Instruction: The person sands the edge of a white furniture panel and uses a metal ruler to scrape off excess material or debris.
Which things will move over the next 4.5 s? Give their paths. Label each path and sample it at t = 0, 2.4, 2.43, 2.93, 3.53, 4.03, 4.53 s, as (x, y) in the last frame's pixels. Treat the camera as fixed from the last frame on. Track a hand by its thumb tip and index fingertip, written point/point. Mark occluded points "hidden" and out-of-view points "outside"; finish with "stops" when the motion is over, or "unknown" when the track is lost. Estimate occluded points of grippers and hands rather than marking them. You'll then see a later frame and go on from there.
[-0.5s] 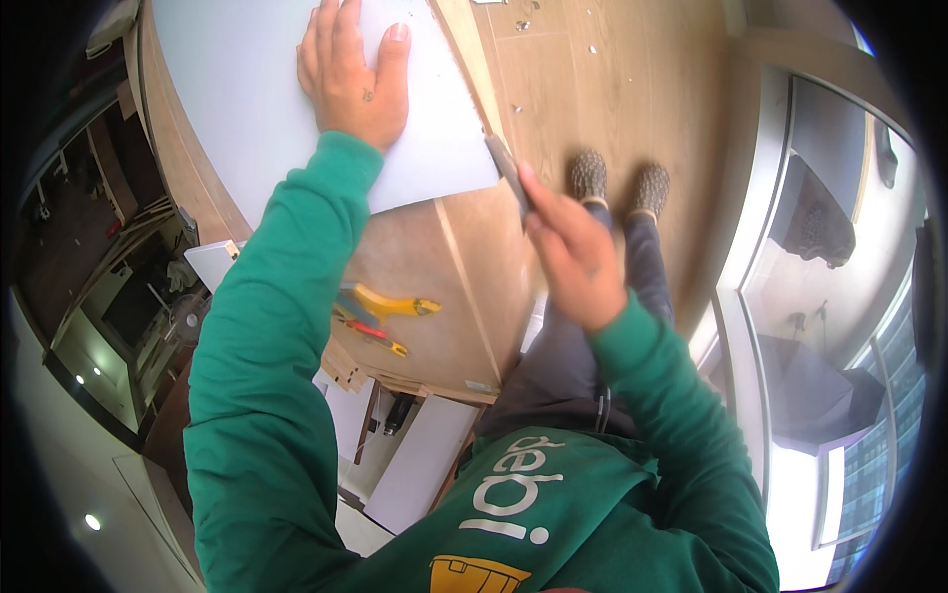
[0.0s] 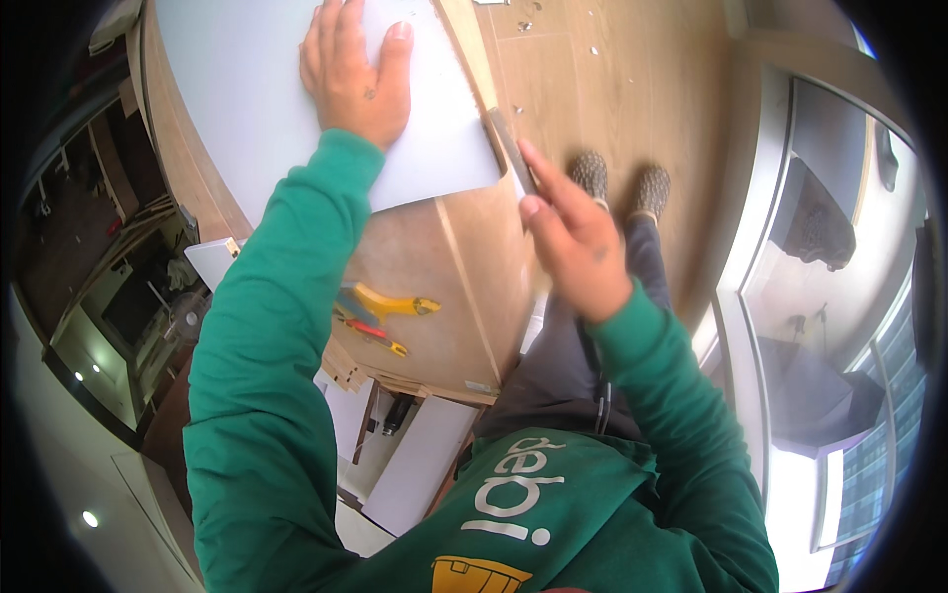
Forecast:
metal file with black handle: (532, 196) (539, 224) (539, 224) (527, 205) (581, 244) (542, 248) (542, 231)
large white furniture panel: (321, 92) hidden hidden hidden (329, 126) (325, 124) (335, 135)
right hand: (528, 205)/(522, 152) (521, 216)/(521, 219) (520, 215)/(521, 219) (512, 190)/(514, 217) (569, 259)/(566, 211) (539, 260)/(545, 202) (533, 252)/(540, 191)

